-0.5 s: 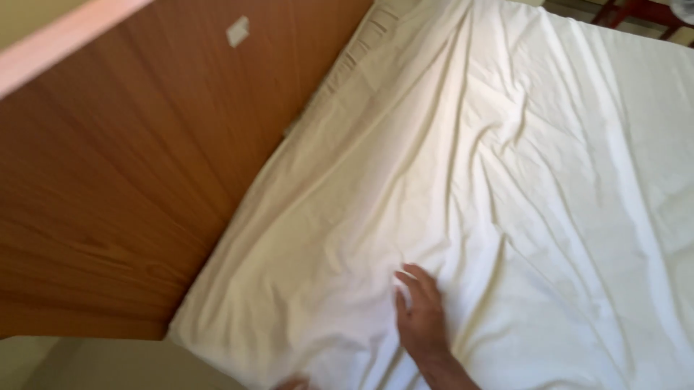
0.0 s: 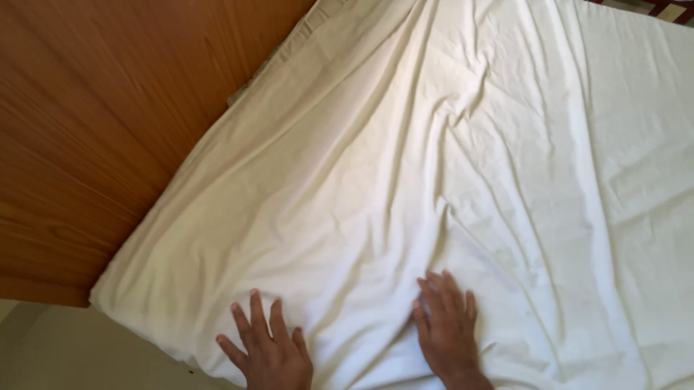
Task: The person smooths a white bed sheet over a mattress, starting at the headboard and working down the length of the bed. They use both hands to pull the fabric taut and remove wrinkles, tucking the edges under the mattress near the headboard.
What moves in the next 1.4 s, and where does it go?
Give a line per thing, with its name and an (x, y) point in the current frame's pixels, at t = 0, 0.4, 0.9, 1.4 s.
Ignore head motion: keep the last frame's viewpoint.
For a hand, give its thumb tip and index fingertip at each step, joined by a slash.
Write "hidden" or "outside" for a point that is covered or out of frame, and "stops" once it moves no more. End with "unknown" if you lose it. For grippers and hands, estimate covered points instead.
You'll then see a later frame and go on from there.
white bed sheet: (434, 184) (444, 188) (414, 185) (380, 179)
left hand: (302, 334)/(271, 307) (305, 329)/(274, 303) (148, 275)/(124, 268) (107, 261)/(94, 271)
right hand: (411, 307)/(416, 279) (407, 312)/(409, 282) (254, 296)/(257, 262) (251, 293)/(253, 263)

